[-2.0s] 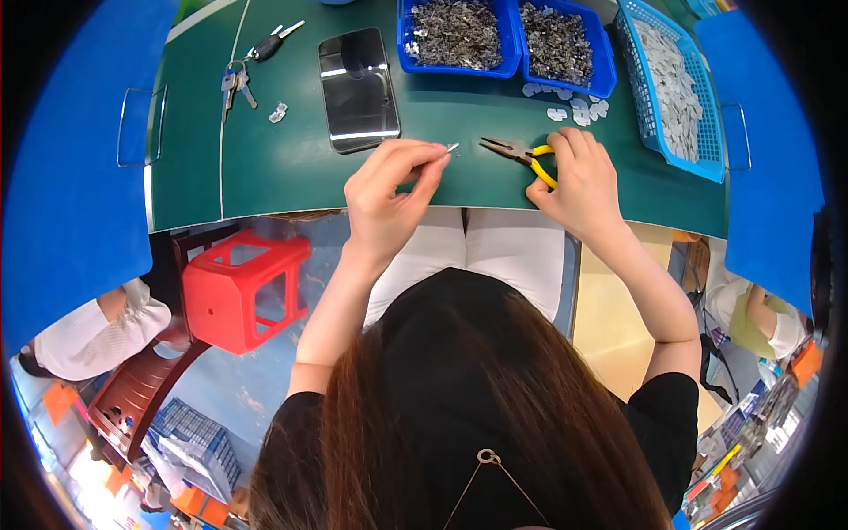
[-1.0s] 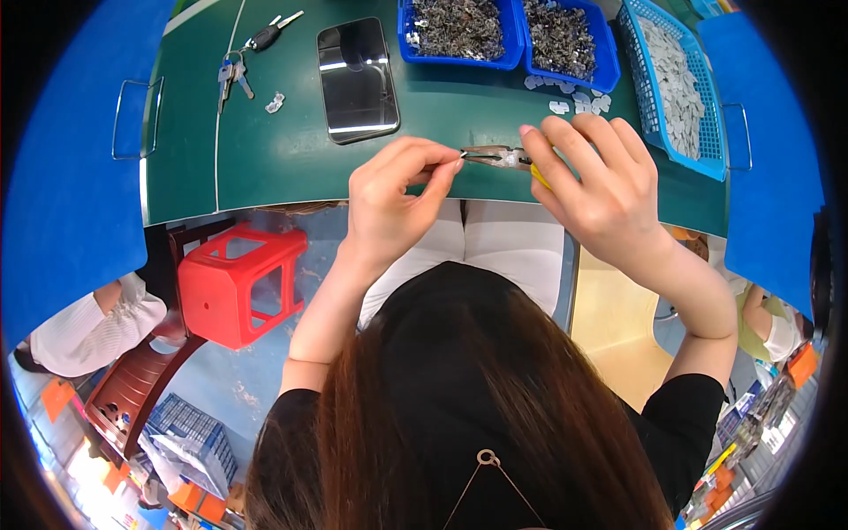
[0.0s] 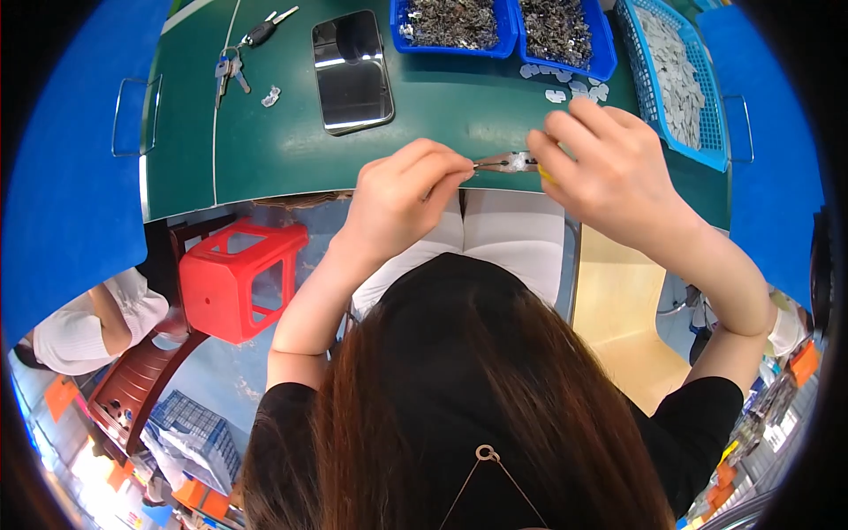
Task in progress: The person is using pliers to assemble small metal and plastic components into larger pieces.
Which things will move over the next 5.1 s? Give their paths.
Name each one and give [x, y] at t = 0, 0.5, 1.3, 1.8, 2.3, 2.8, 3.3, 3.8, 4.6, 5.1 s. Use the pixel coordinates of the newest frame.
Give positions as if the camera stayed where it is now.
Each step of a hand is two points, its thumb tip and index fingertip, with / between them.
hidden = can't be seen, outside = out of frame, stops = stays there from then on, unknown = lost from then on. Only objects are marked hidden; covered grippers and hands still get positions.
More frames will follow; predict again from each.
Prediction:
yellow-handled needle-nose pliers: [523, 162] [544, 148] [536, 155] [512, 131] [537, 120] stops
white plastic and metal assembly: [474, 166] [468, 156] [461, 156] [453, 102] hidden hidden hidden hidden hidden hidden
flat white plastic piece: [555, 95] [555, 95] [555, 95] [555, 95] [555, 95] [553, 97] [458, 87] [449, 121] stops
left hand: [459, 172]/[463, 165] [450, 159]/[456, 148] [444, 157]/[456, 144] [437, 91]/[443, 81] [527, 23]/[538, 8] [514, 161]/[521, 146] [447, 93]/[448, 78] [456, 126]/[453, 110] outside [459, 70]/[461, 57]
right hand: [567, 168]/[551, 140] [581, 158]/[571, 129] [568, 165]/[559, 136] [511, 153]/[523, 116] [574, 126]/[581, 117] [560, 108]/[561, 98] [481, 105]/[474, 88] [463, 12]/[457, 7] [576, 92]/[575, 85] [543, 26]/[536, 10]

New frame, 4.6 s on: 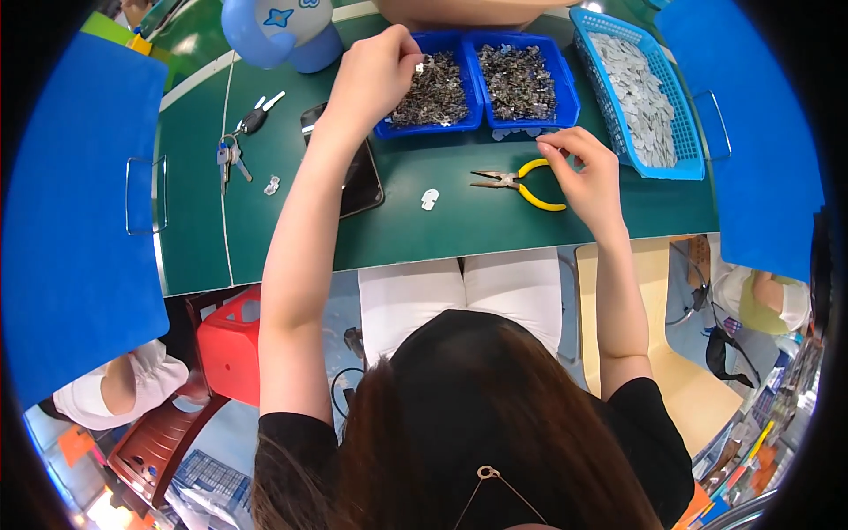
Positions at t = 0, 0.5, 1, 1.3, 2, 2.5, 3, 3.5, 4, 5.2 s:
yellow-handled needle-nose pliers: [513, 180] [513, 180] [513, 180] [513, 180] [513, 177] [522, 177] [528, 184] [507, 189] [508, 191] [488, 232]
small shiny metal plate: [419, 66] hidden hidden hidden [460, 207] stops
small dark metal clip: hidden hidden [505, 60] [505, 50] [446, 215] [436, 207] [444, 207] [465, 215] [470, 218] [449, 201]
left hand: [416, 59]/[410, 52] [433, 149]/[433, 137] [433, 207]/[430, 198] [440, 215]/[437, 202] [443, 222]/[442, 210] [428, 213]/[427, 193] [435, 216]/[435, 196] [458, 228]/[457, 207] [468, 226]/[463, 216] [443, 209]/[443, 208]
right hand: [545, 145]/[543, 137] [507, 81]/[498, 66] [514, 60]/[515, 56] [520, 66]/[513, 56] [536, 205]/[534, 164] [536, 200]/[538, 171] [527, 207]/[523, 182] [480, 215]/[482, 200] [483, 214]/[485, 202] [496, 244]/[482, 235]

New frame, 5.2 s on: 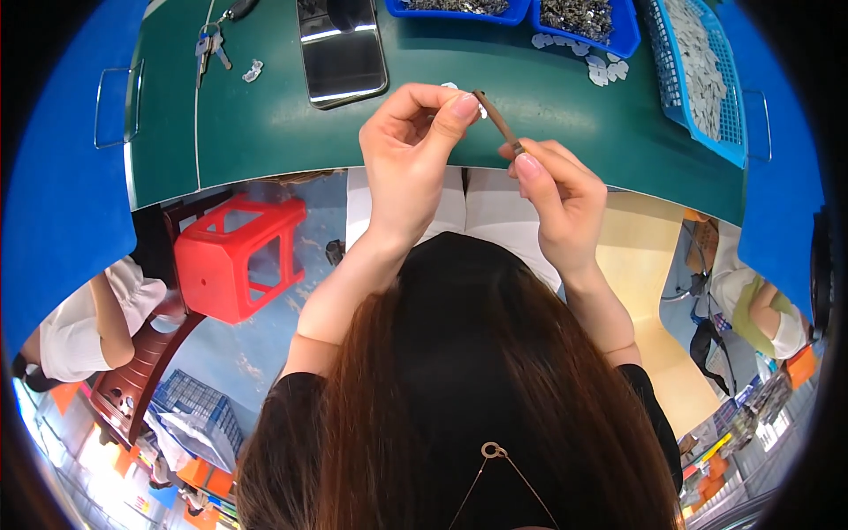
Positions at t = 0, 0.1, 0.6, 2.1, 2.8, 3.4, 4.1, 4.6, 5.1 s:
right hand: [525, 160]/[507, 148] [530, 157]/[506, 153] [523, 156]/[506, 154] [537, 157]/[504, 164] [541, 161]/[507, 165] [542, 158]/[511, 164] stops

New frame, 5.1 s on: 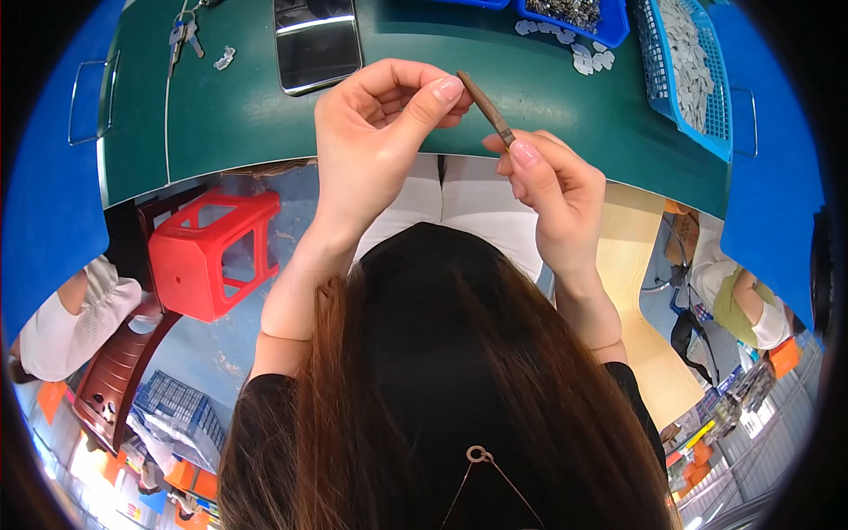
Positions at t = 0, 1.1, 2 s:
yellow-handled needle-nose pliers: [507, 136] [513, 160] [503, 165]
right hand: [520, 145]/[495, 147] [536, 151]/[488, 183] [526, 151]/[480, 201]

